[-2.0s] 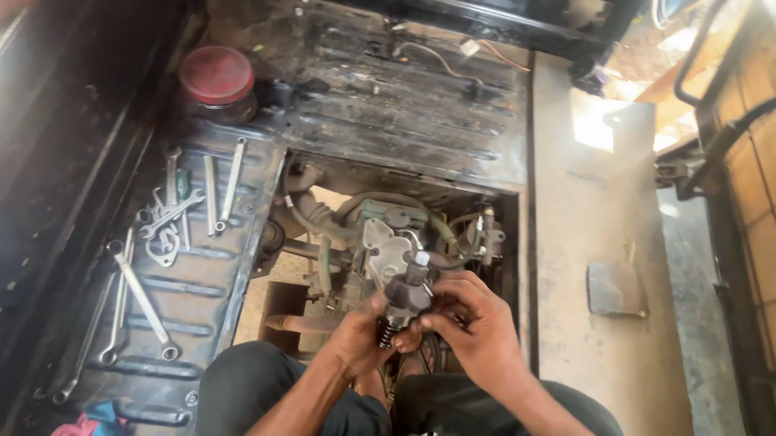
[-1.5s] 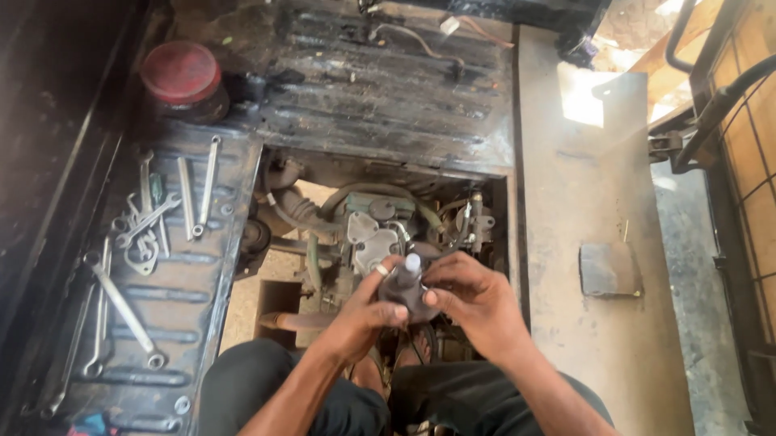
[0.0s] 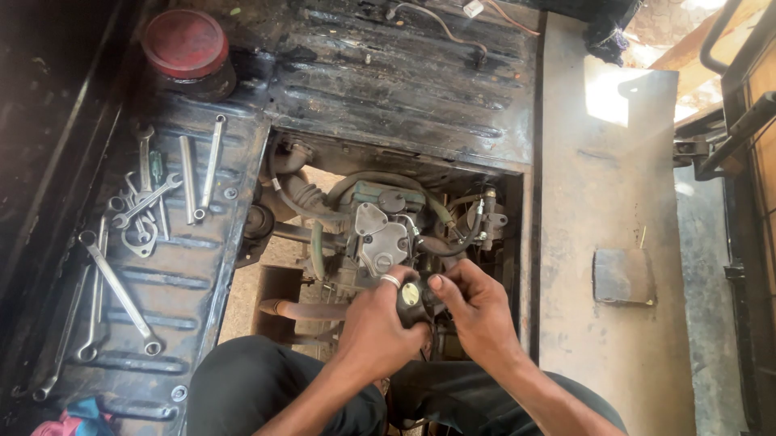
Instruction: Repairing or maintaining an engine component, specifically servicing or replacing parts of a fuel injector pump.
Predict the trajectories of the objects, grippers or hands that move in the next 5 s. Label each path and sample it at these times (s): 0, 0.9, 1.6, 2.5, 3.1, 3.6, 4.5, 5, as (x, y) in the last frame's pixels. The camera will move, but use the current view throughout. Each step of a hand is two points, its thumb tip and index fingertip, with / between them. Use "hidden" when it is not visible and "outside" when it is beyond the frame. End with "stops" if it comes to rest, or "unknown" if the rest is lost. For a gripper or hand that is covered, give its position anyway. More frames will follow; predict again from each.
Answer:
fuel injector pump with spring: (413, 300) (388, 358) (368, 320) (370, 260) (334, 232) (310, 225) (310, 224) (255, 209)
left hand: (425, 325)/(409, 275) (391, 357)/(414, 331) (373, 344)/(356, 303) (369, 285)/(362, 239) (348, 253)/(332, 218) (330, 240)/(291, 174) (324, 237)/(284, 179) (259, 192)/(255, 181)
right hand: (433, 280)/(441, 293) (417, 314)/(422, 313) (395, 313)/(386, 292) (403, 255)/(401, 258) (424, 235)/(407, 231) (583, 216)/(580, 203) unknown

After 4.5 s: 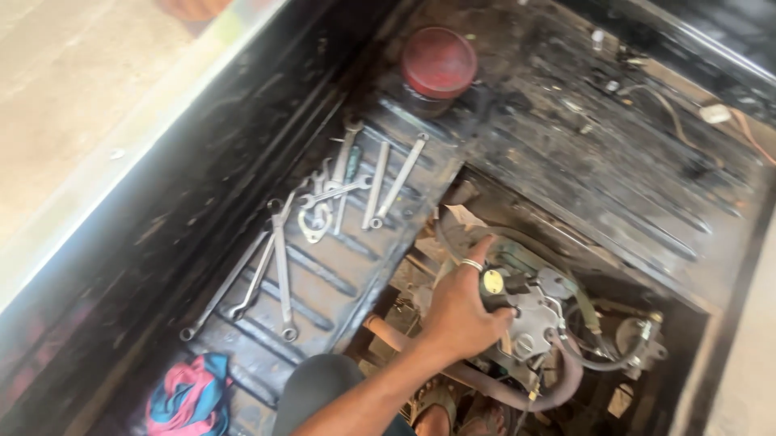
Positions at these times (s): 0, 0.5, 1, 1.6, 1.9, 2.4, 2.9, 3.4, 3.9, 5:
fuel injector pump with spring: (498, 288) (449, 251) (410, 230) (426, 234) (426, 228) (431, 225) (428, 222) (430, 210) (497, 222) (469, 234)
red round jar lid: (438, 62) (438, 62) (427, 42) (545, 106) (522, 102) (535, 106) stops
left hand: (510, 310)/(485, 231) (467, 240)/(452, 220) (379, 196)/(411, 198) (393, 202)/(423, 200) (390, 203)/(416, 195) (394, 205)/(418, 197) (393, 206)/(418, 195) (403, 201)/(415, 183) (491, 253)/(493, 209) (480, 274)/(486, 233)

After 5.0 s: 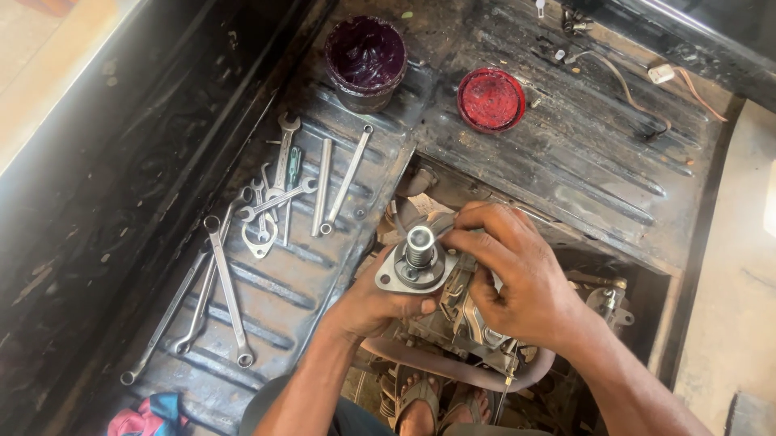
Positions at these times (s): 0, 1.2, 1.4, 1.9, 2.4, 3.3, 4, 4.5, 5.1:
fuel injector pump with spring: (417, 259) (417, 267) (415, 265) (411, 233) (396, 230) (395, 230) (394, 229) (395, 231) (404, 241)
left hand: (431, 307)/(438, 253) (431, 318)/(446, 265) (429, 314)/(442, 260) (421, 287)/(418, 212) (415, 253)/(379, 217) (409, 245)/(364, 219) (409, 248)/(367, 217) (410, 252)/(377, 217) (422, 265)/(398, 219)
right hand: (484, 272)/(452, 236) (495, 285)/(463, 257) (490, 285)/(454, 254) (477, 317)/(442, 269) (457, 319)/(428, 260) (448, 304)/(436, 239) (444, 310)/(418, 261) (450, 304)/(424, 260) (458, 194)/(450, 165)

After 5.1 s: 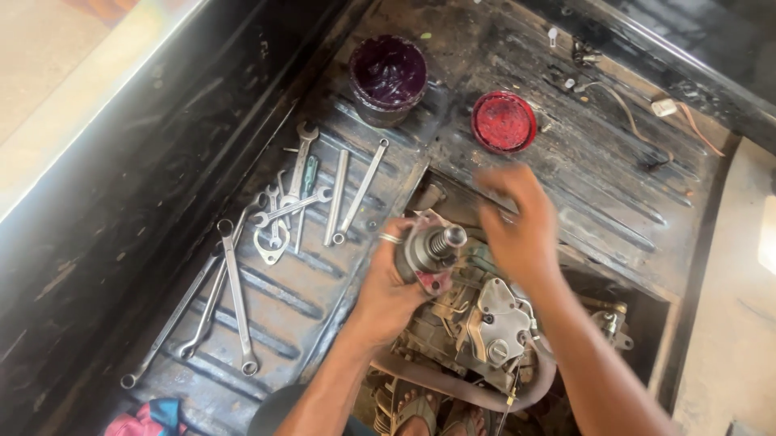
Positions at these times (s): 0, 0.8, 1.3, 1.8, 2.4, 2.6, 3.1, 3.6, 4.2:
fuel injector pump with spring: (430, 249) (415, 250) (449, 316) (442, 304) (430, 243) (431, 245) (443, 260) (436, 258) (451, 245)
red round jar lid: (503, 121) (503, 121) (503, 121) (503, 121) (503, 121) (503, 121) (503, 121) (507, 130) (414, 57)
left hand: (447, 274)/(426, 228) (426, 279)/(420, 224) (443, 350)/(479, 280) (440, 336)/(467, 278) (443, 270)/(421, 222) (435, 269)/(414, 223) (456, 285)/(440, 231) (452, 290)/(435, 231) (468, 278)/(444, 226)
right hand: (484, 208)/(478, 179) (454, 154)/(442, 126) (494, 274)/(454, 276) (510, 276)/(477, 285) (480, 307)/(453, 263) (465, 317)/(435, 274) (481, 230)/(440, 212) (535, 140)/(545, 139) (425, 92)/(430, 73)

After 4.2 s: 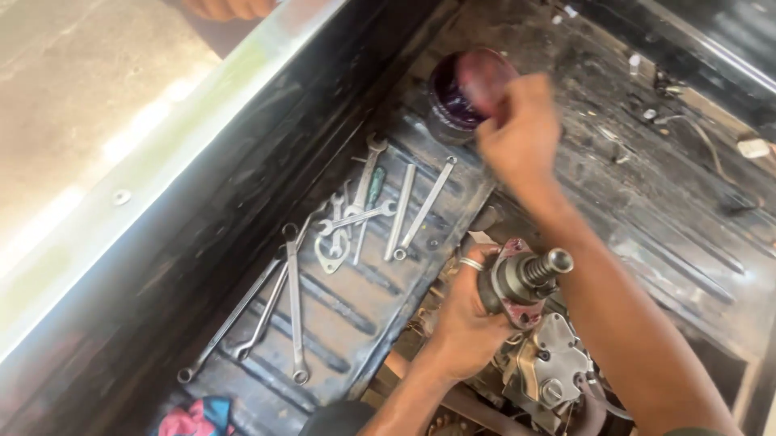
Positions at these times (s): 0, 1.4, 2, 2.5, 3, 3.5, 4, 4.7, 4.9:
fuel injector pump with spring: (521, 279) (534, 284) (535, 286) (539, 296) (538, 304) (544, 302) (547, 300) (552, 352) (550, 350)
red round jar lid: (487, 82) (467, 96) stops
metal flange gasket: (331, 251) (331, 251) (327, 255) (617, 251) (569, 301) (536, 287) (531, 283) (545, 346) (543, 341)
left hand: (539, 315)/(515, 258) (553, 322)/(519, 265) (553, 329)/(522, 263) (521, 332)/(511, 258) (515, 325)/(511, 269) (525, 326)/(515, 268) (523, 332)/(519, 269) (543, 371)/(537, 325) (543, 373)/(534, 322)
right hand: (497, 119)/(506, 101) (276, 329)/(285, 313) (342, 256)/(342, 258) (616, 284)/(619, 275) (546, 345)/(599, 282) (527, 337)/(555, 282) (518, 325)/(546, 284) (553, 400)/(599, 354) (546, 390)/(593, 355)

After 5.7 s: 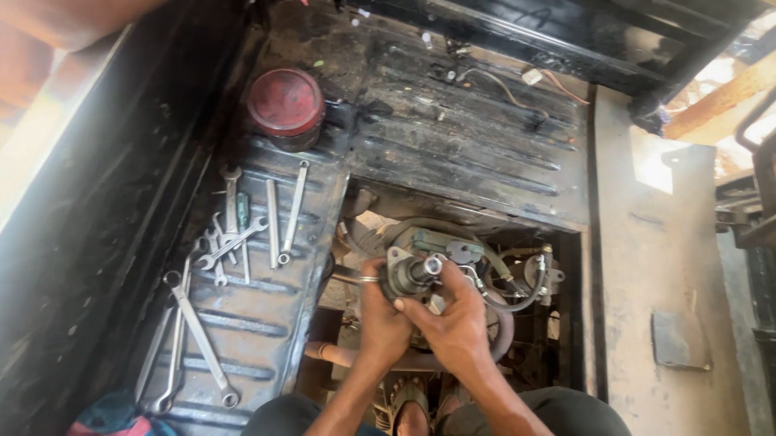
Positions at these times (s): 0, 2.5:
fuel injector pump with spring: (410, 274) (396, 297)
metal flange gasket: (403, 269) (393, 286)
left hand: (415, 293)/(394, 261) (407, 309)/(387, 280)
right hand: (396, 304)/(411, 262) (530, 158)/(539, 142)

